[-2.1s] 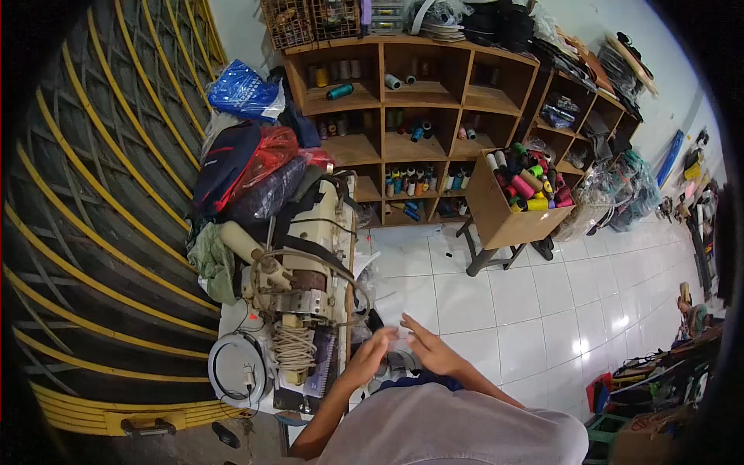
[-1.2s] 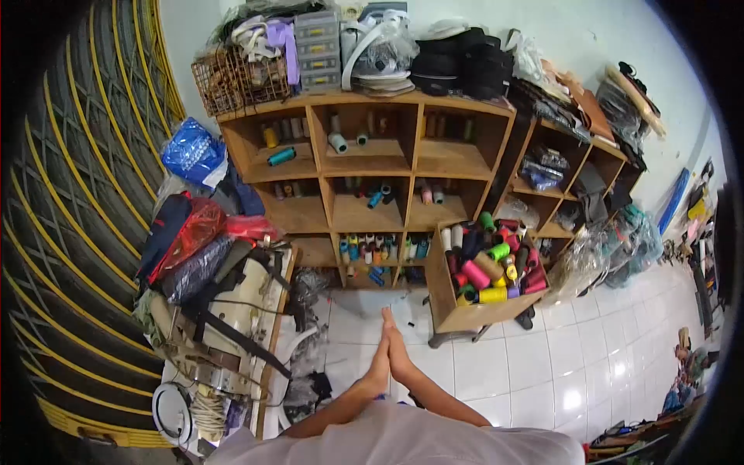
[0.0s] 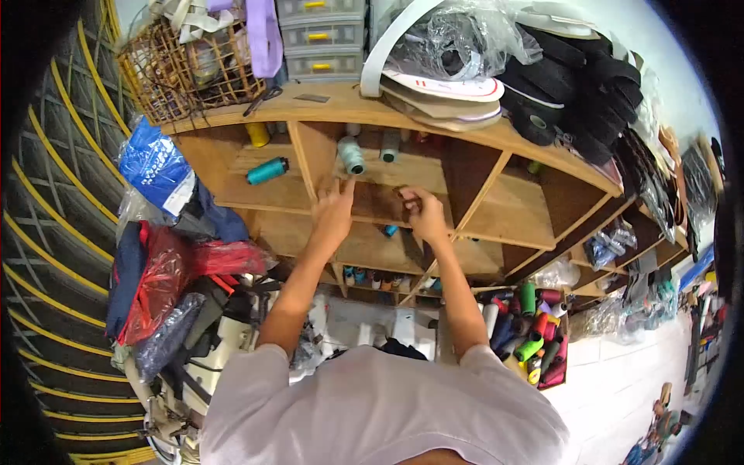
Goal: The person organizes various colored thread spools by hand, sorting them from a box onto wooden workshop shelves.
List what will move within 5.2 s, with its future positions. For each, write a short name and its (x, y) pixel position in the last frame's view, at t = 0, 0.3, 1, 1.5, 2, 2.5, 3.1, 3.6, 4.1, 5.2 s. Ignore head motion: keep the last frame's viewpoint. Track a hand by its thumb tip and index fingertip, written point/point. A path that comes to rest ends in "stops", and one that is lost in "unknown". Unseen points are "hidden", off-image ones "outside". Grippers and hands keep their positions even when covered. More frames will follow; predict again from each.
pale mint thread spool: (350, 155) (349, 151) (366, 150) hidden hidden hidden hidden hidden hidden hidden
left hand: (338, 204)/(351, 174) (342, 184)/(356, 154) (366, 151)/(360, 136) (365, 137)/(355, 131) (368, 122)/(361, 118) (384, 152)/(373, 145) (404, 203)/(409, 204) (244, 165)/(242, 162) (263, 138)/(254, 138) (262, 165)/(254, 159)
right hand: (417, 209)/(405, 195) (400, 168)/(396, 156) (383, 140)/(385, 131) (387, 140)/(392, 138) (380, 132)/(392, 125) (381, 153)/(393, 136) (410, 139)/(409, 130) (400, 145)/(415, 140) (389, 154)/(398, 153) (384, 154)/(393, 151)

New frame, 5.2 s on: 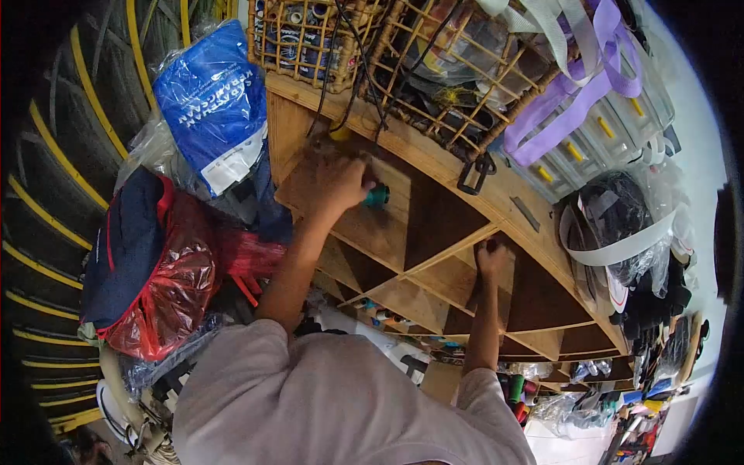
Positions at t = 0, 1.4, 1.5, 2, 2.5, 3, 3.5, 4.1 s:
teal thread spool: (374, 195) hidden hidden hidden (365, 134) (365, 134) hidden hidden
left hand: (363, 187)/(351, 171) (338, 145)/(339, 150) (340, 144)/(340, 149) (343, 146)/(337, 148) (394, 313)/(393, 309) (391, 422)/(391, 419) (497, 350)/(504, 348) (479, 257)/(488, 251)
right hand: (484, 238)/(490, 236) (482, 238)/(490, 233) (482, 237)/(490, 234) (468, 268)/(473, 257) (455, 381)/(458, 379) (440, 462)/(442, 460) outside (303, 463)/(296, 462)

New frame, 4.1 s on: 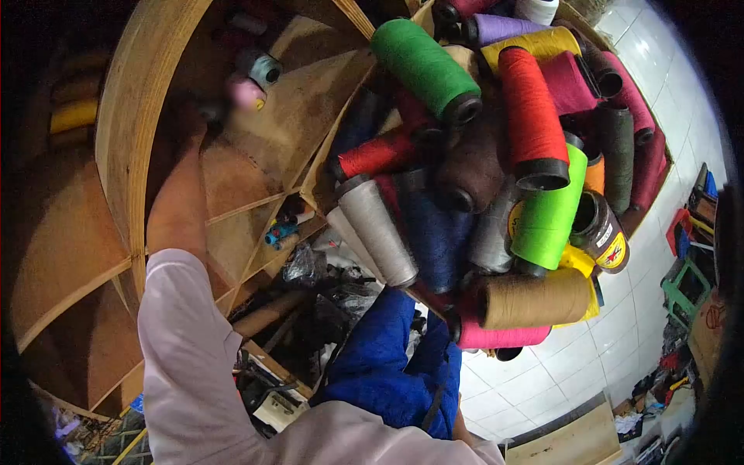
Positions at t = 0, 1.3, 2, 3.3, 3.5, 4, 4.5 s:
light pink thread spool: (244, 92) (217, 92) hidden (216, 91) stops
pale blue-grey thread spool: (259, 66) (259, 66) (235, 59) (227, 67) stops
hot pink thread spool: hidden hidden hidden (235, 46) (235, 46) (236, 49) (258, 96)
left hand: (196, 104)/(187, 91) (206, 87)/(204, 73) (222, 69)/(208, 53) (220, 36)/(216, 21) (211, 39)/(212, 28) (221, 47)/(218, 33) (251, 119)/(238, 108)
right hand: (446, 387)/(445, 388) (456, 382)/(454, 383) (453, 387)/(452, 387) (454, 380)/(453, 384) (456, 378)/(454, 382) (453, 377)/(453, 378) (469, 370)/(468, 369)

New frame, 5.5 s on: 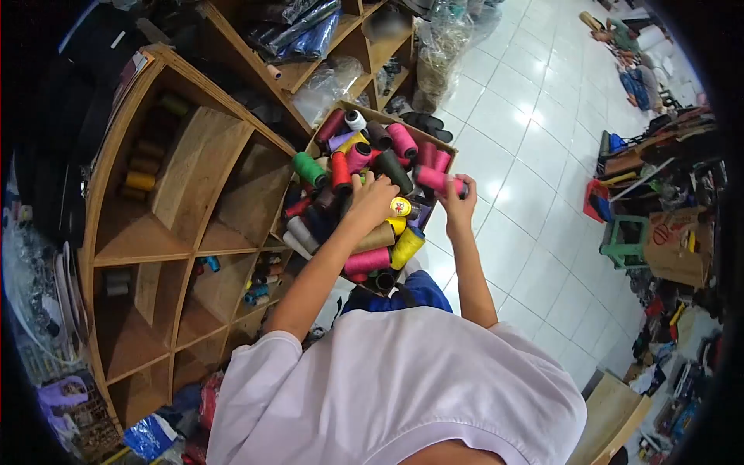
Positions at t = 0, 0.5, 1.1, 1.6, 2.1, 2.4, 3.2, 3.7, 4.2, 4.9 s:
hot pink thread spool: (438, 181) (418, 195) (401, 204) (402, 203) (402, 203) (402, 203) (402, 203) (402, 203) (402, 203) hidden
brown thread spool with yellow label: (400, 207) (389, 197) (331, 194) (241, 214) (237, 171) (233, 173) hidden hidden hidden hidden
left hand: (393, 212)/(395, 193) (390, 214)/(383, 184) (346, 207)/(323, 196) (248, 215)/(243, 216) (240, 161)/(229, 166) (241, 164)/(230, 168) (249, 185)/(247, 186) (344, 352)/(344, 355) (366, 358)/(369, 362) (303, 352)/(310, 356)
right hand: (449, 177)/(454, 177) (415, 202)/(422, 185) (415, 212)/(422, 191) (449, 252)/(458, 248) (398, 323)/(414, 311) (401, 329)/(416, 319) (402, 319)/(414, 314) (423, 280)/(426, 278) (422, 167)/(423, 159) (368, 334)/(370, 321)

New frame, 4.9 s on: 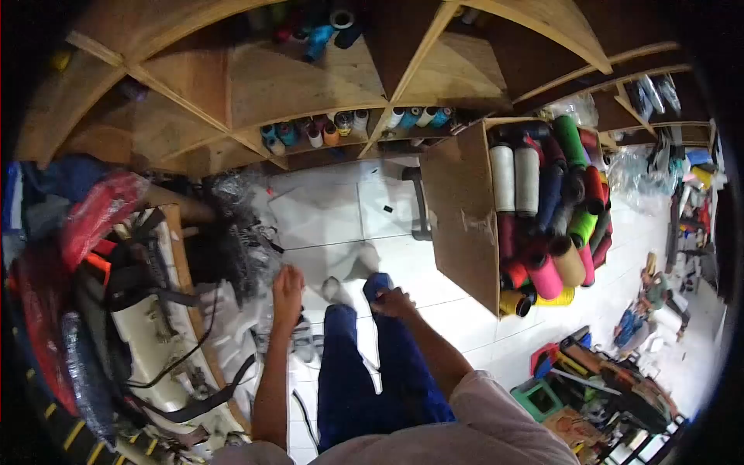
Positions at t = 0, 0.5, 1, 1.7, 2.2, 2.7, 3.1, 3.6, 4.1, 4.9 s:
left hand: (296, 269)/(297, 282) (338, 31)/(321, 19) (293, 41)/(277, 22) outside (309, 32)/(295, 26) (320, 6)/outside (329, 4)/outside (343, 8)/outside (342, 7)/(333, 0) (354, 7)/outside
right hand: (370, 310)/(379, 295) (373, 278)/(378, 268) (373, 275)/(377, 264) (376, 273)/(378, 266) (372, 276)/(376, 268) (371, 278)/(375, 270) (373, 278)/(378, 270) (373, 278)/(379, 272) (374, 276)/(379, 268) (376, 276)/(383, 267)

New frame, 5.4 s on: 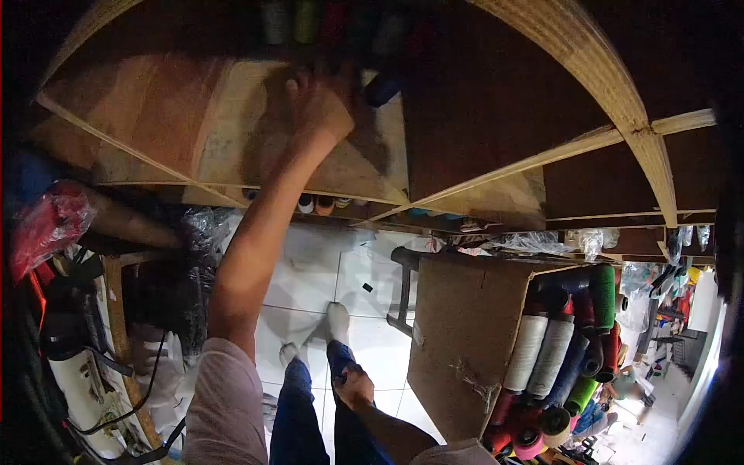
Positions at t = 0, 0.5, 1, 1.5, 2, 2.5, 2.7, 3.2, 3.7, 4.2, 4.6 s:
bright blue thread spool: (308, 75) (287, 68) (276, 58) (282, 53) (265, 70) (265, 70) (265, 70) (265, 70) (265, 70) (268, 51) (253, 46)
left hand: (353, 85)/(346, 52) (287, 74)/(265, 66) (282, 79)/(266, 70) (282, 76)/(272, 67) (309, 77)/(310, 59) (356, 67)/(353, 59) (397, 73)/(394, 66) (395, 87)/(388, 84) (372, 76)/(363, 72) (240, 54)/(243, 41) (248, 17)/(253, 3)

